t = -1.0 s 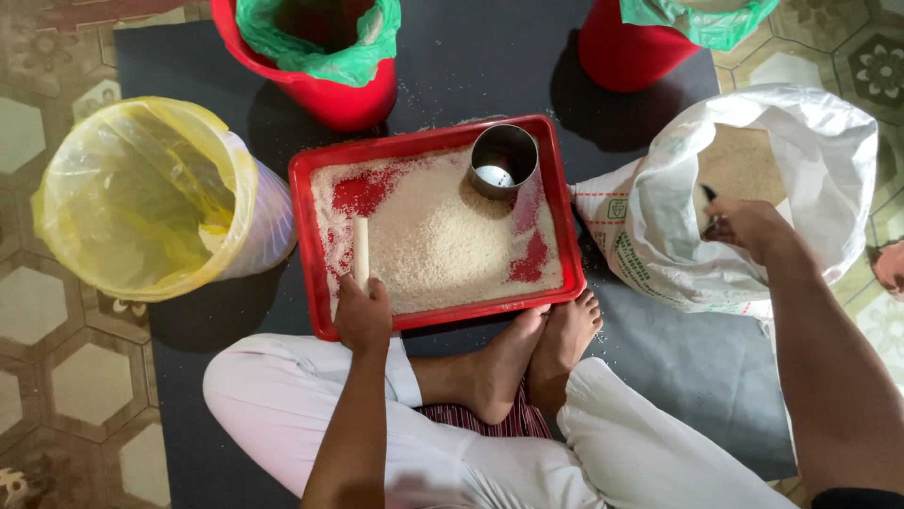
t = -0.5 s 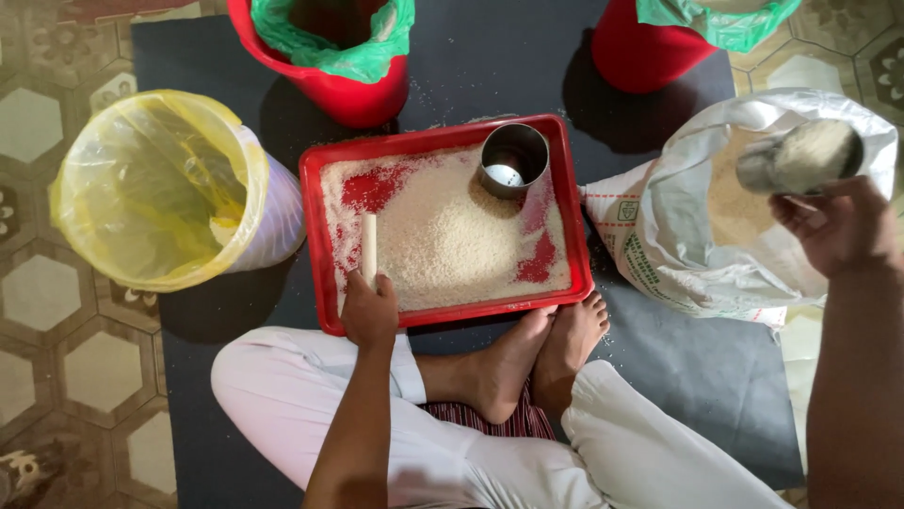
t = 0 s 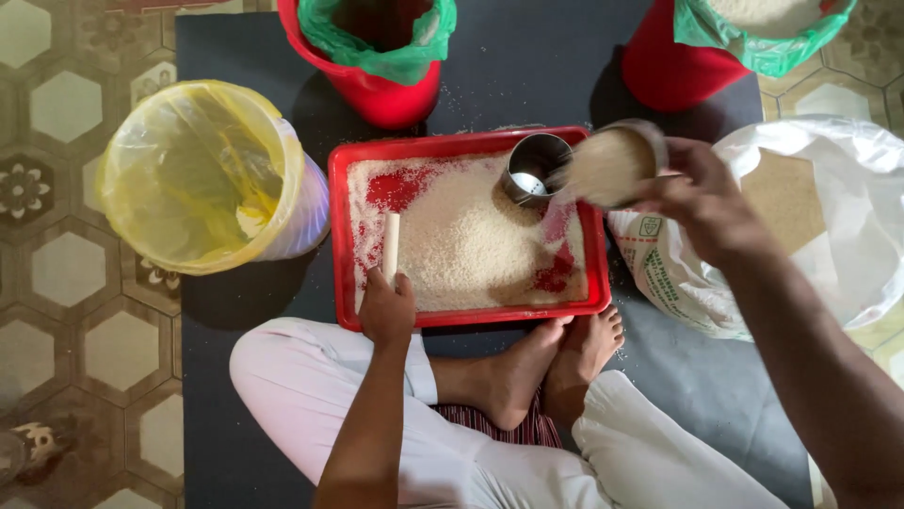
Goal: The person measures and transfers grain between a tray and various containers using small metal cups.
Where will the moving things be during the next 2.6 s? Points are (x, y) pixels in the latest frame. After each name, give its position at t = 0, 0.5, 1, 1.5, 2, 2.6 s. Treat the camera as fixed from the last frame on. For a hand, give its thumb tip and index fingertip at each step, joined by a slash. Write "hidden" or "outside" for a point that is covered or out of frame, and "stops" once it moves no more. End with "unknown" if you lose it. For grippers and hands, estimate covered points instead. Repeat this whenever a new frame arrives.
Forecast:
metal tin cup with dark label: (616, 164) (506, 163) (569, 138) (813, 193) (748, 219) (780, 207)
right hand: (656, 189)/(657, 153) (510, 208)/(534, 142) (554, 186)/(630, 104) (774, 219)/(864, 192) (726, 239)/(753, 197) (810, 224)/(773, 216)

